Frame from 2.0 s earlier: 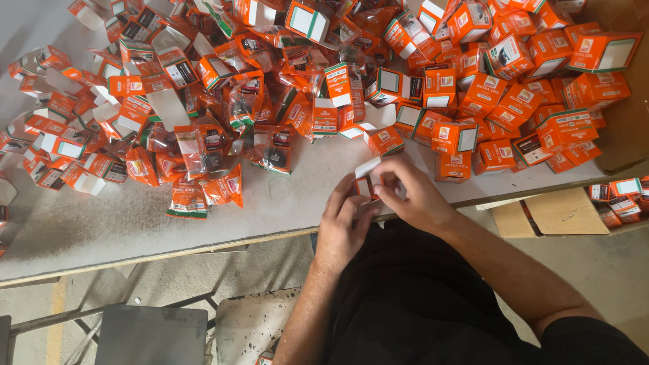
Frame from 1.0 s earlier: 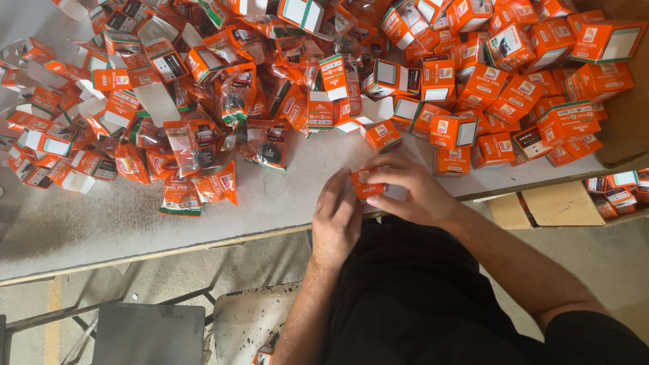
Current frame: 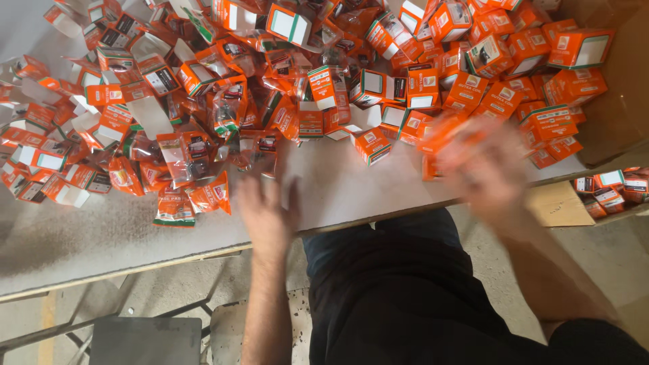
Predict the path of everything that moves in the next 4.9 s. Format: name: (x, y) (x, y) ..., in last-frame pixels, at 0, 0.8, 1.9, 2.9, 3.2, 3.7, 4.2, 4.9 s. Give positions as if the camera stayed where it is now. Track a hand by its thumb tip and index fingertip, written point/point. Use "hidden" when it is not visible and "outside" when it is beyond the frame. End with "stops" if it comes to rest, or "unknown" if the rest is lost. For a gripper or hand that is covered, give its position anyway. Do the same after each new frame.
small orange carton: (371, 145) (371, 145) (344, 196) (350, 182) (360, 194) (358, 193) (360, 196) (361, 200)
orange and clear plastic packet: (258, 153) (379, 197) (370, 187) (356, 178) (364, 201) hidden hidden hidden
left hand: (301, 183)/(285, 170) (334, 176)/(338, 166) (344, 213)/(338, 207) (364, 211)/(350, 176) (374, 214)/(359, 189) (367, 212)/(358, 193) (366, 212)/(355, 195) (370, 214)/(349, 199)
right hand: (450, 159)/(451, 146) (383, 200)/(373, 190) (366, 188)/(368, 182) (375, 211)/(354, 195) (369, 203)/(363, 191) (371, 207)/(366, 184) (373, 207)/(362, 191) (368, 211)/(363, 196)

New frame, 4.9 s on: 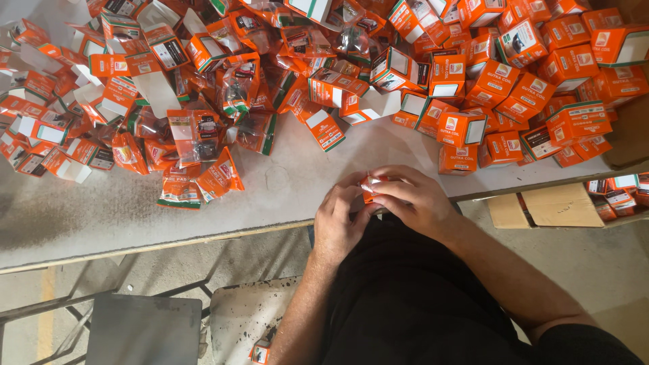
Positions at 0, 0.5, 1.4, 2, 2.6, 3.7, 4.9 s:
small orange carton: (371, 190) (489, 146) hidden hidden hidden hidden hidden
small orange carton: (324, 130) (324, 130) (322, 132) (353, 183) (374, 171) (370, 169) (374, 176)
orange and clear plastic packet: (238, 85) (238, 85) (398, 189) (377, 173) (382, 176) (373, 169) hidden
left hand: (379, 204)/(359, 187) (275, 124)/(257, 111) (337, 140)/(324, 121) (362, 210)/(347, 184) (379, 198)/(375, 159) (373, 195)/(373, 173) (373, 193)/(362, 190)
right hand: (377, 201)/(373, 186) (481, 157)/(487, 150) (389, 184)/(375, 172) (368, 167)/(374, 156) (373, 172)/(380, 154) (381, 182)/(381, 173) (373, 181)/(380, 154)

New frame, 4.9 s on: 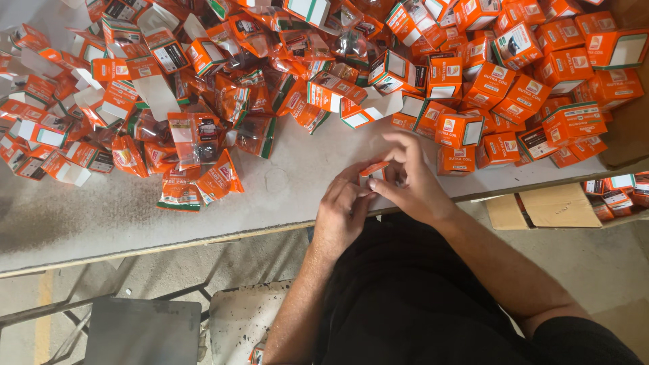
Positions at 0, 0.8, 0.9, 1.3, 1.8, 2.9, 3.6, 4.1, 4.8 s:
small orange carton: (373, 177) (369, 180) (370, 179) (515, 93) hidden hidden hidden hidden hidden
small orange carton: hidden hidden hidden hidden hidden (344, 173) (351, 188) (369, 175) (374, 174)
orange and clear plastic packet: (304, 108) (304, 108) (304, 108) (304, 108) (304, 108) (386, 170) (381, 179) (400, 177) (378, 180)
left hand: (372, 195)/(361, 192) (369, 199)/(365, 189) (364, 204)/(367, 192) (353, 195)/(337, 173) (355, 193)/(328, 165) (353, 195)/(334, 170) (341, 204)/(343, 192) (374, 193)/(360, 163) (380, 197)/(372, 168)
right hand: (372, 183)/(379, 156) (370, 200)/(361, 181) (374, 202)/(361, 182) (510, 110)/(517, 86) outside (381, 184)/(372, 167) (369, 180)/(376, 169) (397, 189)/(410, 145) (389, 181)/(378, 166)

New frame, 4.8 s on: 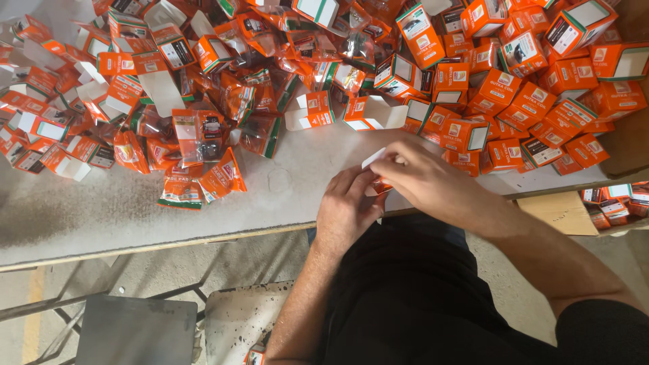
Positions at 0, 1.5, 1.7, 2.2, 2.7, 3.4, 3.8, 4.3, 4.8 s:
small orange carton: (376, 177) (372, 183) (380, 187) (376, 187) (496, 125) (547, 71) stops
small orange carton: (371, 113) (371, 113) (371, 113) (371, 113) (371, 113) (374, 110) (356, 182) (367, 186) (369, 179)
orange and clear plastic packet: (221, 178) (221, 178) (221, 178) (221, 178) (221, 178) (357, 196) (397, 208) (388, 193) (378, 176)
left hand: (381, 201)/(374, 171) (371, 201)/(362, 185) (377, 204)/(369, 191) (375, 204)/(363, 187) (252, 187)/(219, 170) (343, 129)/(354, 99) (355, 199)/(349, 173) (375, 204)/(356, 186) (375, 204)/(366, 166)
right hand: (392, 184)/(380, 169) (380, 192)/(375, 178) (384, 190)/(384, 168) (380, 200)/(375, 187) (476, 151)/(481, 142) (342, 198)/(354, 182) (368, 205)/(367, 190) (378, 176)/(387, 166) (384, 202)/(382, 181)

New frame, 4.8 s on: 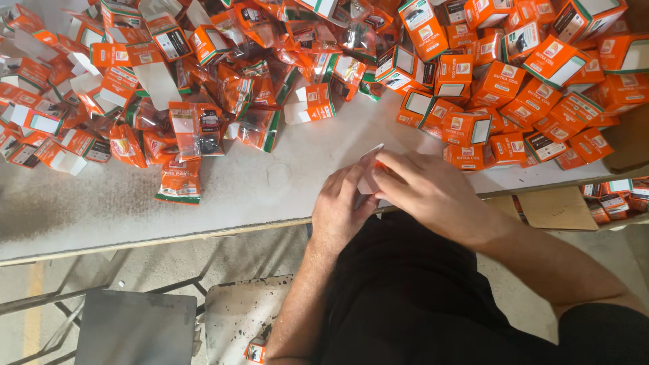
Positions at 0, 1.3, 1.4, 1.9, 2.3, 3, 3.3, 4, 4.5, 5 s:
small orange carton: (370, 173) (370, 173) (368, 175) (371, 177) (373, 176) (368, 184) (369, 184) (367, 182) outside outside
orange and clear plastic packet: (379, 170) (374, 183) (372, 184) hidden hidden hidden hidden hidden hidden hidden
orange and clear plastic packet: (258, 129) (258, 129) (258, 129) (258, 129) (258, 129) (258, 129) (258, 129) (258, 129) (279, 141) (368, 164)
left hand: (376, 199)/(367, 160) (377, 202)/(365, 172) (376, 204)/(362, 174) (374, 198)/(372, 177) (370, 203)/(376, 185) (363, 198)/(350, 188) (370, 200)/(353, 183) (337, 186)/(342, 168) (295, 168)/(291, 147) (309, 120)/(296, 103)
right hand: (385, 197)/(383, 175) (380, 189)/(377, 166) (379, 193)/(376, 169) (378, 185)/(377, 168) (383, 192)/(377, 168) (377, 198)/(364, 177) (375, 196)/(365, 179) (382, 201)/(362, 186) (537, 86)/(548, 60) (339, 182)/(346, 153)

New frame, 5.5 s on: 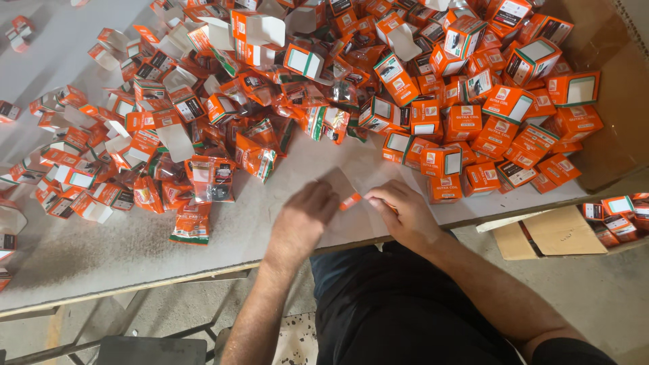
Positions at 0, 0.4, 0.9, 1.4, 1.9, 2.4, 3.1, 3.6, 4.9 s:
small orange carton: (343, 197) (353, 201) (365, 200) (369, 202) (367, 197) (368, 195) (372, 209) (370, 209) hidden
orange and clear plastic packet: (390, 206) (371, 189) (400, 197) (369, 210) hidden hidden hidden hidden hidden
orange and clear plastic packet: (192, 223) (192, 223) (192, 223) (192, 223) (192, 223) (192, 223) (192, 223) (192, 223) (335, 202)
left hand: (327, 214)/(333, 200) (340, 225)/(342, 210) (370, 216)/(352, 190) (376, 225)/(367, 190) (375, 221)/(365, 194) (368, 218)/(367, 197) (370, 223)/(356, 214) (376, 222)/(361, 207) (288, 166)/(287, 156)
right hand: (374, 201)/(369, 193) (368, 191)/(370, 182) (391, 203)/(398, 181) (377, 218)/(371, 206) (375, 212)/(376, 194) (374, 211)/(379, 181) (381, 221)/(371, 203) (375, 218)/(368, 205) (332, 225)/(327, 195)

